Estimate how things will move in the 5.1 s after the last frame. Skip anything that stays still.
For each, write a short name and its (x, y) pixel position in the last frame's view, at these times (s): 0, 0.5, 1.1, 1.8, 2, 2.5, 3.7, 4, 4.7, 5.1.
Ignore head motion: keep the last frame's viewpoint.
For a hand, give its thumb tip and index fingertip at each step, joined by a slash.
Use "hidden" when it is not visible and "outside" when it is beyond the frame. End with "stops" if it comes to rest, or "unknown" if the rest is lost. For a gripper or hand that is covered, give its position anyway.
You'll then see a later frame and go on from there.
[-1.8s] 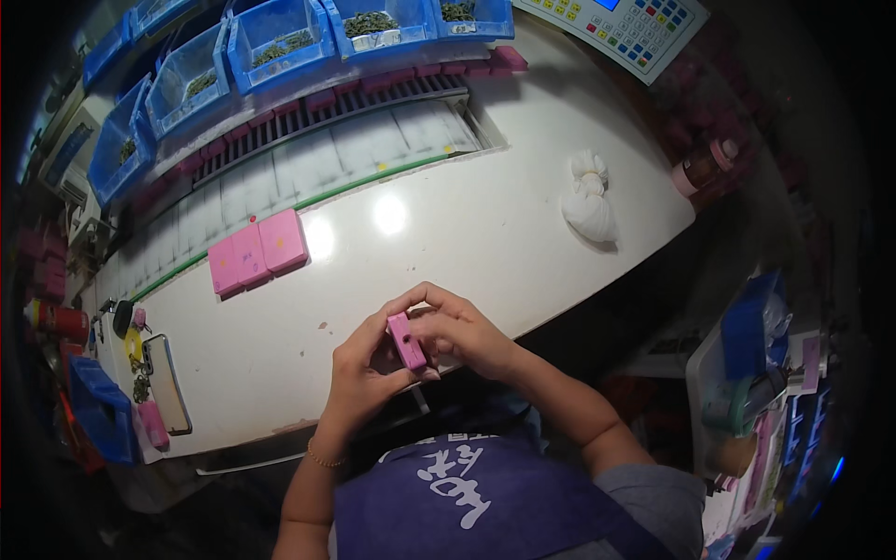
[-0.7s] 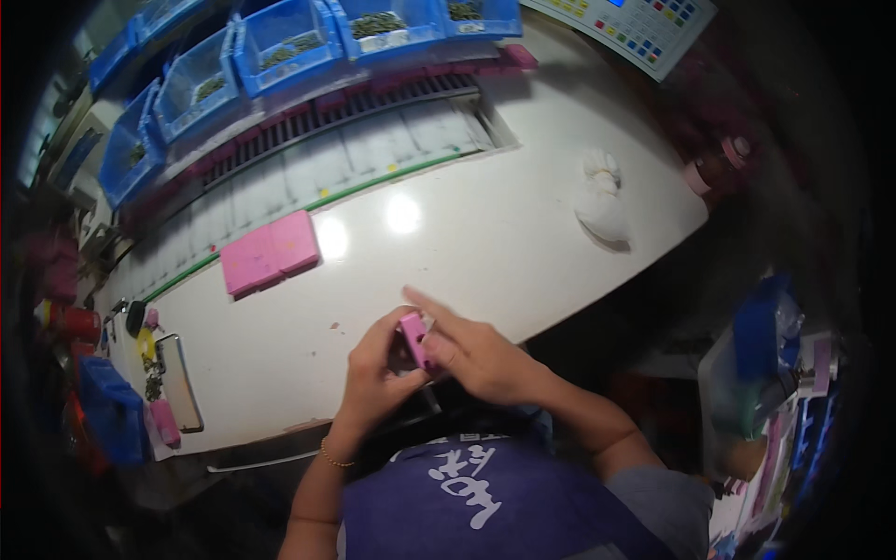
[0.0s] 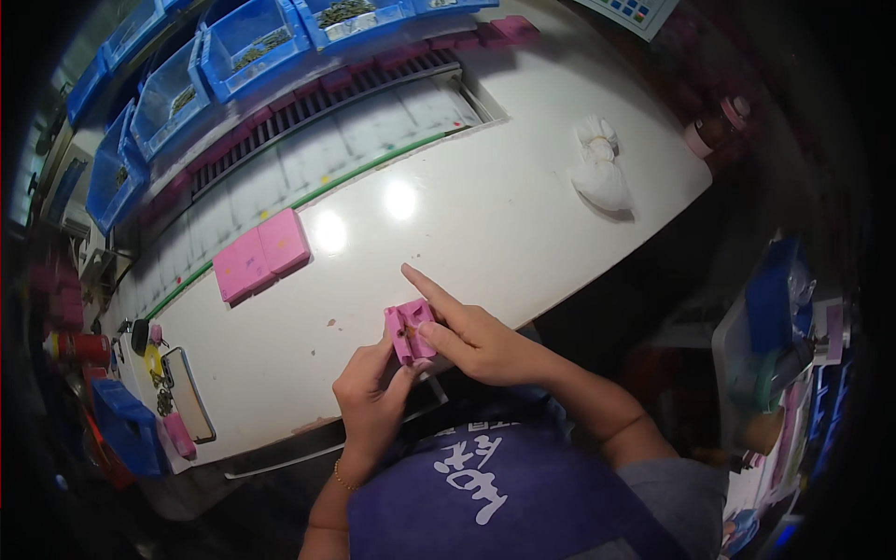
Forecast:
pink rubber mold: (410, 333) (394, 336) (387, 337) (388, 337) (389, 336) (384, 341) (382, 343) (369, 350) stops
left hand: (417, 363)/(399, 330) (401, 350)/(388, 336) (366, 352)/(375, 339) (387, 338)/(379, 340) (386, 341)/(380, 341) (389, 351)/(375, 340) (396, 362)/(380, 317) (388, 386)/(366, 326) (385, 376)/(350, 327) (385, 375)/(357, 334)
right hand: (423, 329)/(410, 270) (418, 335)/(406, 264) (414, 335)/(401, 271) (409, 340)/(392, 280) (408, 339)/(394, 277) (406, 347)/(387, 286) (401, 350)/(384, 285) (390, 345)/(367, 282) (390, 383)/(376, 334) (397, 367)/(389, 325)

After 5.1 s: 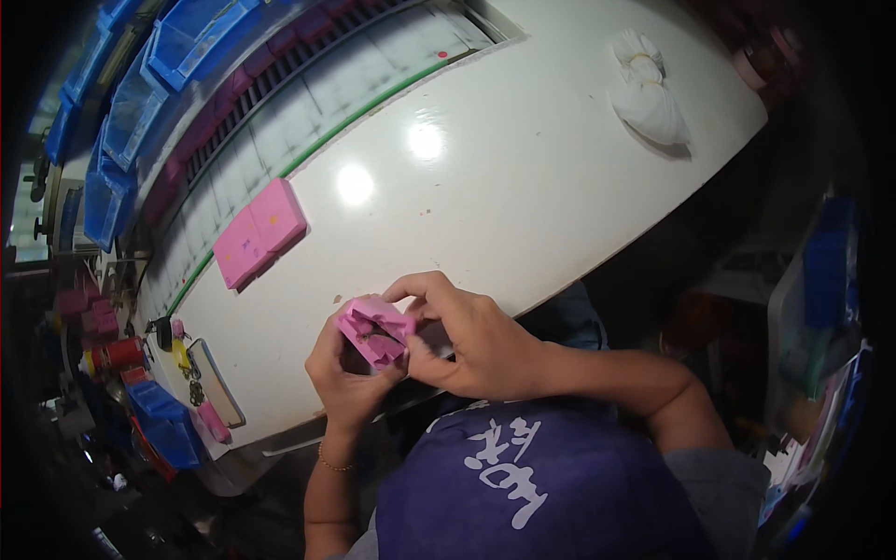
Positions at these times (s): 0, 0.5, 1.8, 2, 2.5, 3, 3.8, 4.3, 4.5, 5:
left hand: (404, 348)/(370, 304) (406, 350)/(363, 303) (409, 350)/(365, 304) (409, 353)/(373, 315) (394, 361)/(330, 332) (390, 350)/(337, 328) (381, 350)/(352, 341) stops
right hand: (409, 348)/(396, 299) (411, 340)/(411, 298) (408, 334)/(405, 297) (409, 338)/(409, 300) (410, 349)/(409, 312) stops

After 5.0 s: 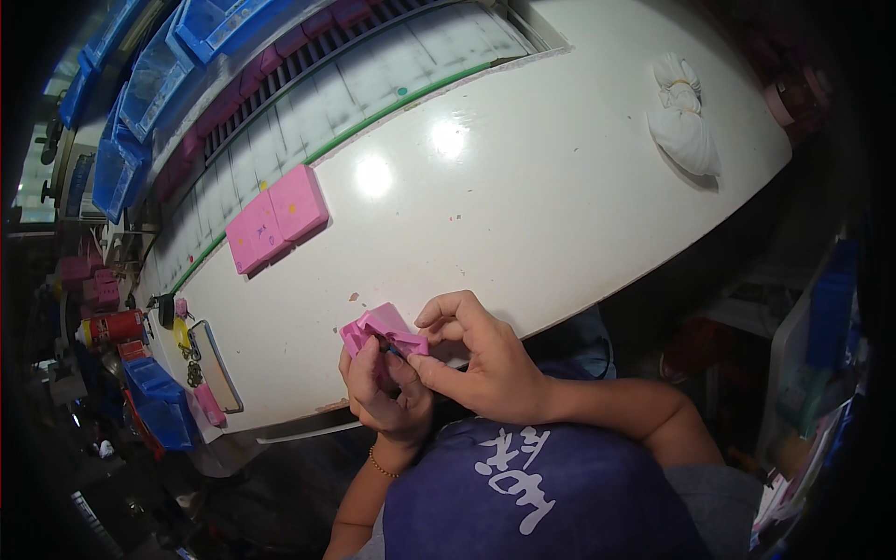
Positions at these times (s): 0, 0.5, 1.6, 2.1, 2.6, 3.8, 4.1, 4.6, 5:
pink rubber mold: (384, 333) (386, 344) (383, 340) (383, 337) (378, 339) (382, 352) (386, 353) (393, 354) (396, 355)
left hand: (392, 354)/(364, 342) (401, 357)/(342, 325) (398, 355)/(345, 313) (394, 351)/(343, 312) (381, 338)/(345, 312) (415, 370)/(368, 318) (411, 371)/(372, 318) (411, 372)/(381, 319) (411, 371)/(384, 320)
right hand: (420, 365)/(423, 321) (412, 372)/(411, 306) (412, 336)/(378, 270) (412, 329)/(374, 253) (411, 341)/(383, 257) (401, 345)/(379, 320) (422, 357)/(378, 321) (414, 329)/(383, 317) (417, 330)/(401, 321)

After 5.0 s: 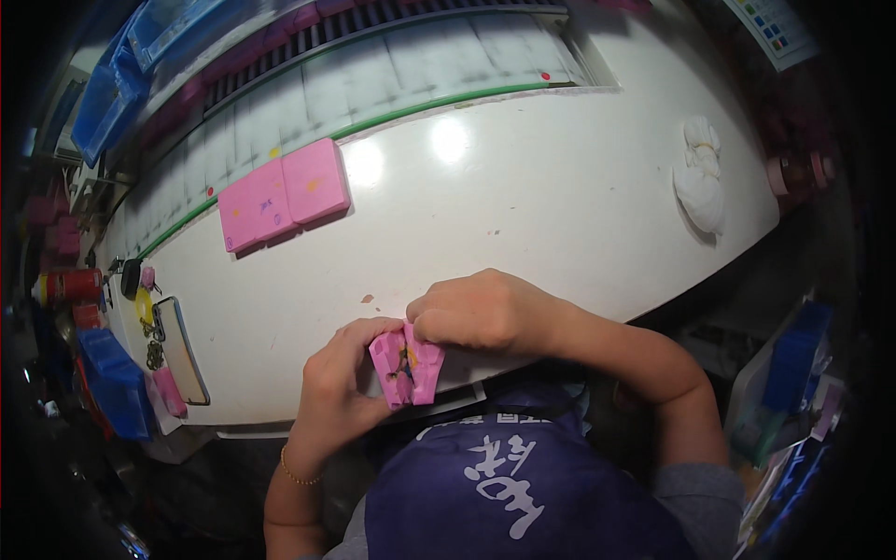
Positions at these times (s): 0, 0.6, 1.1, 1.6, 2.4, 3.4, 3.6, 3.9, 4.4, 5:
pink rubber mold: (406, 365) (398, 362) (397, 362) (390, 366) (395, 369) (408, 361) (414, 376) (411, 386) (427, 382) (440, 421)
small olive Y-shaped wax casting: (402, 364) (397, 359) (397, 359) (391, 368) hidden (368, 367) (371, 386) (357, 383) (409, 353) (432, 377)
left hand: (414, 382)/(395, 326) (412, 377)/(388, 323) (411, 381)/(384, 324) (408, 388)/(373, 302) (388, 347)/(379, 319) (363, 350)/(353, 323) (379, 415)/(356, 331) (308, 429)/(357, 308) (303, 308)/(436, 281) (474, 400)/(457, 328)
right hand: (435, 342)/(421, 331) (434, 346)/(432, 335) (433, 345)/(431, 335) (421, 350)/(414, 339) (415, 351)/(412, 338) (446, 355)/(442, 316) (477, 354)/(466, 311) (479, 382)/(482, 325) (475, 325)/(454, 284) (465, 363)/(415, 323)

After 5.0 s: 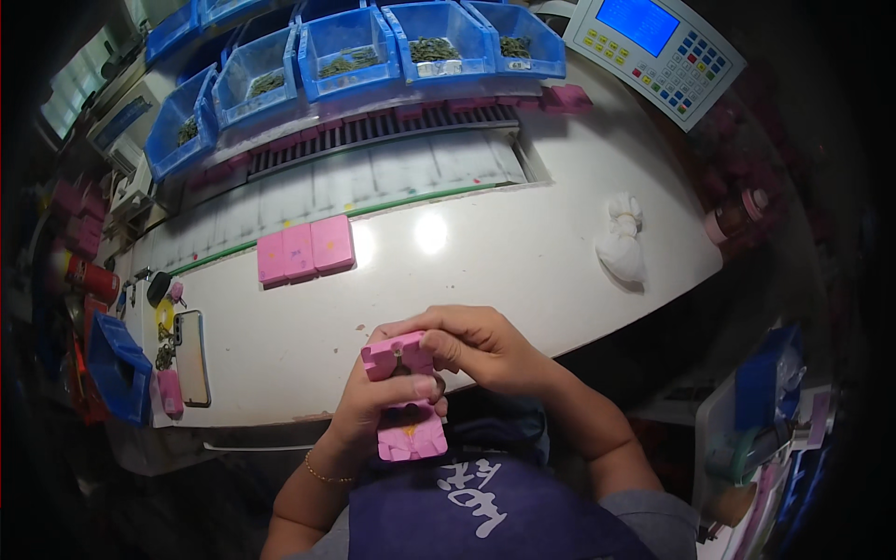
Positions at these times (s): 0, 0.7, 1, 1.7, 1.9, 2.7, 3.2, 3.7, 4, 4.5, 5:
pink rubber mold: (405, 396) (421, 379) (419, 364) (405, 366) (406, 367) (418, 379) (417, 382) (414, 387) (409, 394) stops
small olive Y-shaped wax casting: (400, 367) (421, 349) (430, 353) (413, 341) (414, 341) (435, 365) stops
left hand: (428, 376)/(420, 340) (438, 395)/(444, 381) (426, 383)/(418, 353) (407, 378)/(401, 355) (406, 380)/(401, 358) (422, 393)/(406, 378) (431, 411)/(418, 376) (426, 415)/(418, 376) stops
right hand: (421, 345)/(392, 324) (432, 324)/(434, 314) (430, 325)/(429, 322) (438, 376)/(421, 338) (439, 370)/(426, 339) (405, 332)/(415, 339) (428, 357)/(405, 350) (435, 373)/(418, 368) (431, 381)/(417, 377) (429, 374)/(422, 367) (448, 370)/(434, 356)

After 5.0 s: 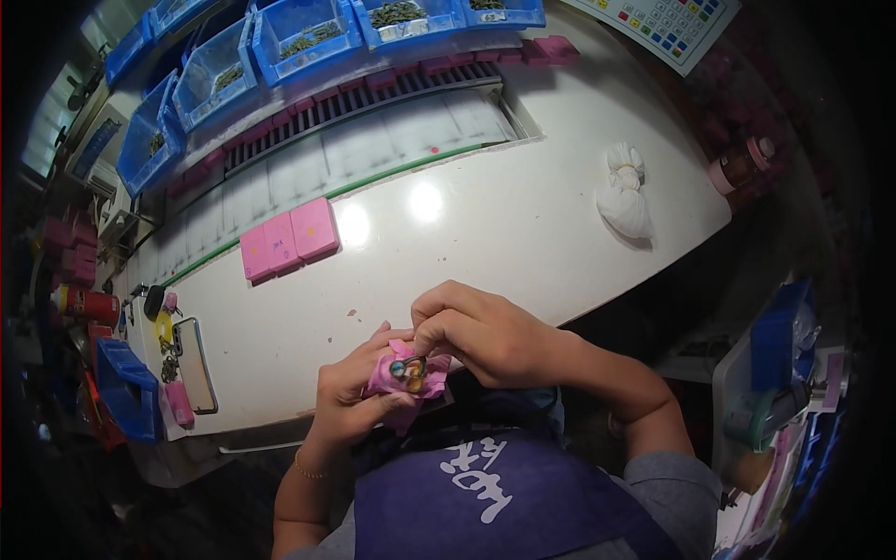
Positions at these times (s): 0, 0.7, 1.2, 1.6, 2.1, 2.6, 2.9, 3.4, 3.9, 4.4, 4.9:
pink rubber mold: (407, 381) (408, 382) (409, 386) (408, 382) (384, 340) (404, 377) (398, 353) (417, 344) (408, 348) (405, 337) (396, 347)
small olive Y-shaped wax casting: (412, 368) (418, 369) (413, 367) (418, 324) (447, 257) (447, 257) (447, 257) (447, 257) (447, 257) (447, 257) hidden
white tied cloth powder pouch: (624, 193) (624, 193) (624, 193) (624, 193) (624, 191) (438, 337) (507, 289) (566, 239) (566, 239) (559, 234) (459, 304)
left hand: (419, 404)/(416, 366) (417, 401)/(413, 363) (411, 400)/(419, 364) (414, 387)/(417, 354) (399, 353)/(390, 326) (407, 355)/(405, 336) (399, 338)/(402, 320) (423, 339)/(427, 314) (373, 298)/(424, 313) (355, 294)/(414, 298) (342, 298)/(403, 311)
right hand: (446, 352)/(428, 339) (443, 352)/(429, 342) (430, 352)/(425, 354) (439, 310)/(435, 312) (614, 180)/(623, 154) (455, 363)/(406, 350) (526, 306)/(503, 261) (417, 297)/(412, 300) (414, 289)/(422, 289) (566, 269)/(561, 220) (489, 353)/(451, 338)

